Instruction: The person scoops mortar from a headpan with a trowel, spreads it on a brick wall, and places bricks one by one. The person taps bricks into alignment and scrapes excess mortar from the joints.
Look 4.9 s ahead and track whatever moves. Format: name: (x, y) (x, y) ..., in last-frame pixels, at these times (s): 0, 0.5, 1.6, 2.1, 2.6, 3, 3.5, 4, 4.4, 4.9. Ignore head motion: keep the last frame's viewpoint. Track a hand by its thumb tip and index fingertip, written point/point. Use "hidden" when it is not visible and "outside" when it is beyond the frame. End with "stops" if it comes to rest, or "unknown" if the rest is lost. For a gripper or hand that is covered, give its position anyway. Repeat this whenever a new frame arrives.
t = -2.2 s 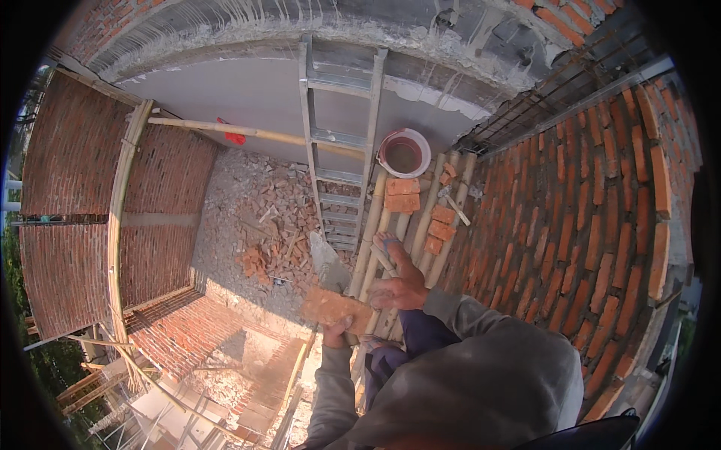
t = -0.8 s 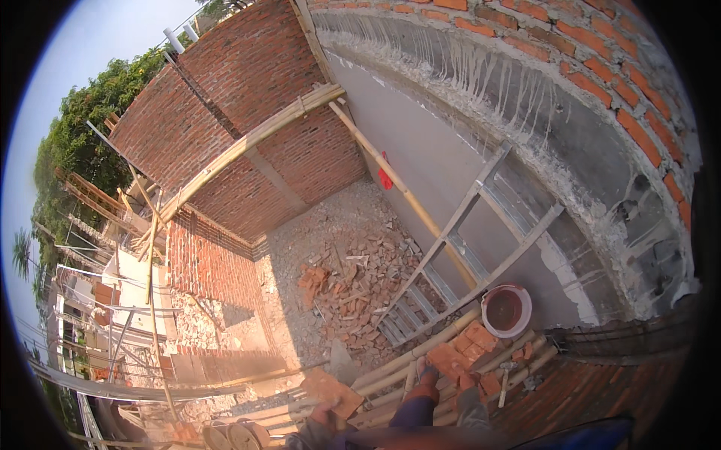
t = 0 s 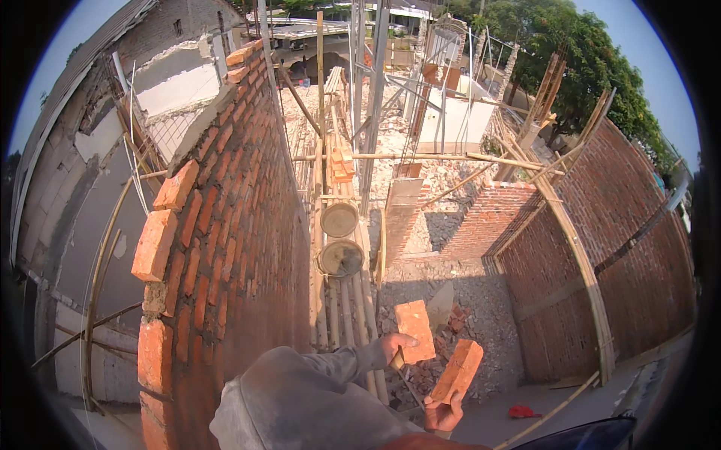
steel trowel with wooden handle: (439, 307) (376, 250) (423, 369) hidden hidden hidden hidden hidden (359, 139) (333, 139)
red clay brick: (415, 331) (359, 280) (355, 247) (306, 89) (223, 88) stops
red clay brick: (457, 372) (405, 295) (437, 350) (429, 370) (415, 331) (399, 296) (397, 267) (371, 216) (348, 157) (325, 162)
left hand: (415, 343)/(426, 340) (359, 293)/(372, 284) (350, 256)/(362, 246) (304, 104)/(303, 92) (222, 95)/(219, 91) (227, 94)/(223, 87) (228, 94)/(223, 90) (245, 91)/(229, 81) (335, 163)/(336, 168) (342, 177)/(341, 173)
right hand: (457, 395)/(457, 378) (415, 317)/(409, 298) (442, 362)/(434, 354) (438, 368)/(434, 368) (416, 324)/(413, 326) (403, 294)/(400, 296) (398, 265)/(395, 268) (379, 229)/(376, 228) (351, 184)/(360, 178) (339, 193)/(349, 174)

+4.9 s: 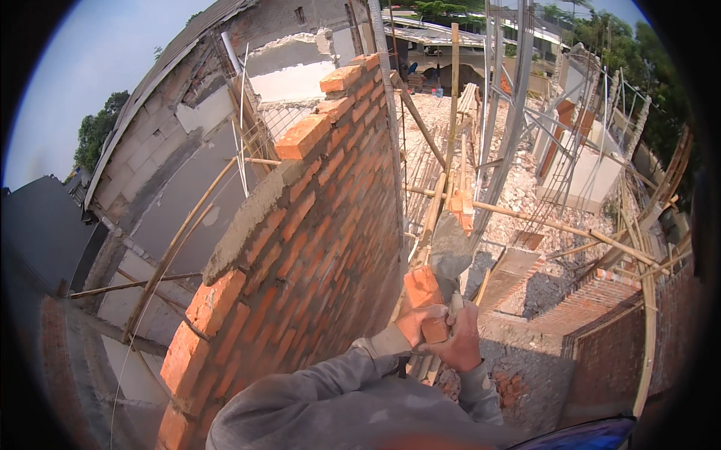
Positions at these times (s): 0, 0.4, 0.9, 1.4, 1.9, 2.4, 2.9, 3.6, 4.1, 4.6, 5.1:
steel trowel with wooden handle: (451, 254) (469, 272) (486, 166) (360, 82) (458, 257) (460, 370) (456, 290) (446, 303) (473, 301) (468, 279) (394, 136)
red clay brick: (426, 301) (387, 308) (374, 274) (377, 283) (380, 314) (407, 340) (378, 282) (257, 188) (264, 175) (259, 182) (268, 177)
left hand: (442, 320)/(445, 303) (403, 324)/(386, 289) (387, 294)/(357, 256) (394, 296)/(368, 252) (384, 306)/(386, 301) (410, 347)/(398, 329) (382, 300)/(363, 268) (261, 204)/(255, 180) (269, 183)/(264, 165) (260, 214)/(249, 179) (268, 206)/(261, 176)
right hand: (429, 337)/(453, 316) (460, 332)/(469, 307) (503, 252)/(500, 227) (417, 132)/(414, 123) (464, 304)/(461, 306) (451, 408)/(450, 413) (462, 330)/(465, 333) (443, 332)/(447, 329) (476, 351)/(478, 355) (476, 328)/(474, 334) (431, 231)/(431, 205)

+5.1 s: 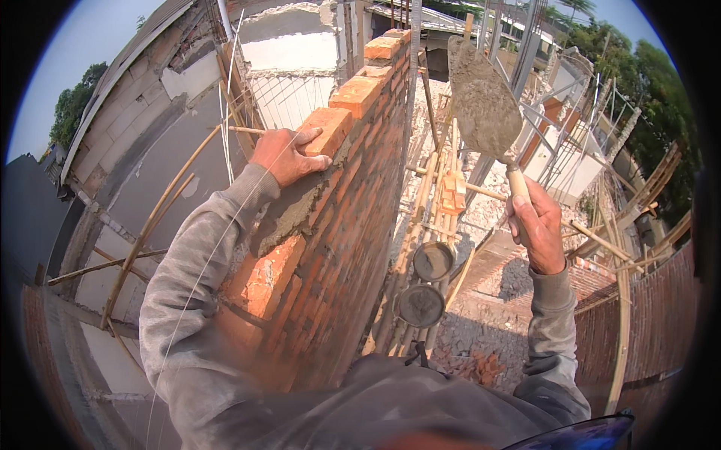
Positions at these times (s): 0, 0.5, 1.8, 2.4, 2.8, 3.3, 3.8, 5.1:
steel trowel with wooden handle: (487, 112) (320, 72) (409, 138) (362, 191) (366, 234) (459, 240) (424, 140) (379, 150)
left hand: (325, 164)/(311, 131) (329, 165)/(309, 117) (327, 157)/(316, 118) (325, 159)/(317, 125) (328, 156)/(320, 124) (320, 103)/(309, 88) (340, 106)/(346, 99) (345, 111)/(348, 107)
right hand: (517, 198)/(508, 177) (390, 91)/(372, 70) (409, 190)/(411, 186) (345, 259)/(356, 249) (394, 296)/(385, 288) (449, 285)/(456, 277) (414, 158)/(412, 156) (372, 201)/(373, 191)

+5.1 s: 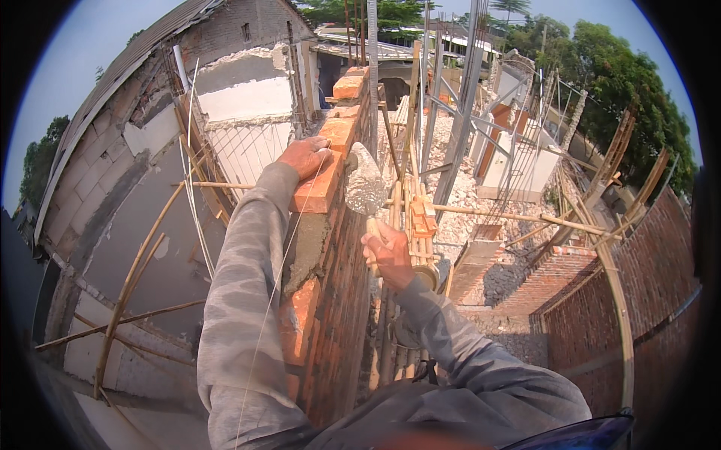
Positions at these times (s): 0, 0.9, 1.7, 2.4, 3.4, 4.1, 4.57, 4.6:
steel trowel with wooden handle: (365, 187) (339, 76) (390, 85) (428, 350) (452, 420) (460, 406) (442, 347) (439, 345)
left hand: (327, 153)/(327, 150) (324, 149)/(327, 140) (298, 145)/(300, 136) (230, 287)/(233, 256) outside (382, 380)/(381, 369) (369, 412)/(358, 411) (371, 415)/(358, 414)
right hand: (367, 235)/(364, 226) (382, 96)/(377, 87) (386, 96)/(381, 94) (439, 375)/(440, 373) (451, 440)/(455, 437) (459, 428)/(458, 427) (447, 372)/(450, 373) (447, 369)/(450, 369)

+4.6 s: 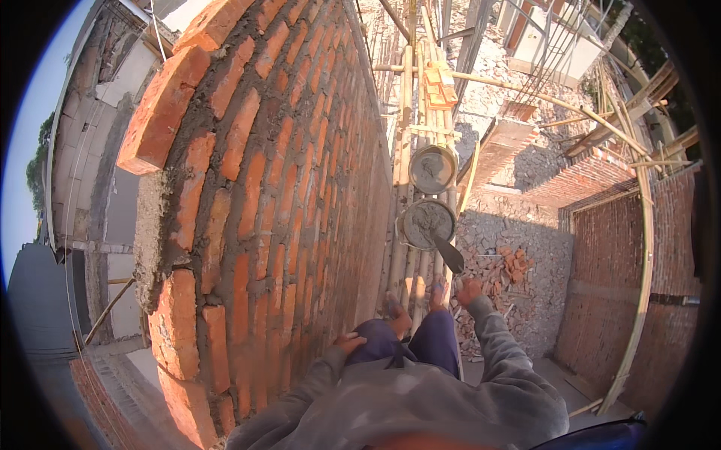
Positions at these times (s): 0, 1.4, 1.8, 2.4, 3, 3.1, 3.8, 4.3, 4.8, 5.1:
steel trowel with wooden handle: (449, 255) (442, 224) (430, 228) (440, 231) (455, 223) (451, 219) (456, 232) (439, 229) (465, 215) (421, 192)
left hand: (365, 338)/(356, 332) (395, 344)/(372, 324) (398, 341)/(374, 322) (398, 344)/(375, 325) (398, 342)/(375, 324) (398, 342)/(374, 325) (398, 341)/(375, 323) (396, 338)/(375, 318) (402, 323)/(387, 304) (408, 291)/(394, 275)
right hand: (455, 289)/(459, 287) (446, 247)/(447, 245) (435, 242)/(436, 240) (447, 251)/(446, 250) (461, 246)/(460, 244) (454, 238)/(454, 237) (456, 258)/(458, 259) (443, 254)/(446, 260) (493, 247)/(496, 248) (498, 205)/(506, 207)

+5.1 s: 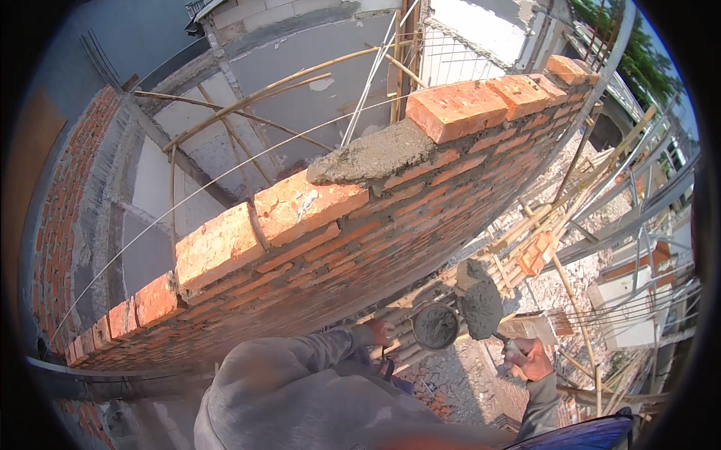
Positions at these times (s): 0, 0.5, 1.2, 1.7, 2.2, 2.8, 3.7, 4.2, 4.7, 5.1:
steel trowel with wooden handle: (481, 304) (322, 163) (286, 173) (349, 209) (433, 201) (391, 183) (417, 224) (280, 262) (385, 426) hidden
left hand: (387, 345)/(390, 327) (363, 325)/(365, 310) (255, 393)/(284, 350) (331, 367)/(364, 342) (348, 358)/(374, 339) (355, 332)/(365, 307) (313, 339)/(336, 326) (317, 338)/(335, 329) (321, 401)/(341, 413) unknown
right hand: (507, 355)/(509, 361) (435, 179)/(456, 168) (410, 180)/(380, 153) (397, 300)/(402, 277) (451, 281)/(457, 273) (499, 243)/(514, 245) (398, 324)/(409, 316) (296, 335)/(306, 328) (343, 443)/(352, 447) (284, 449)/outside

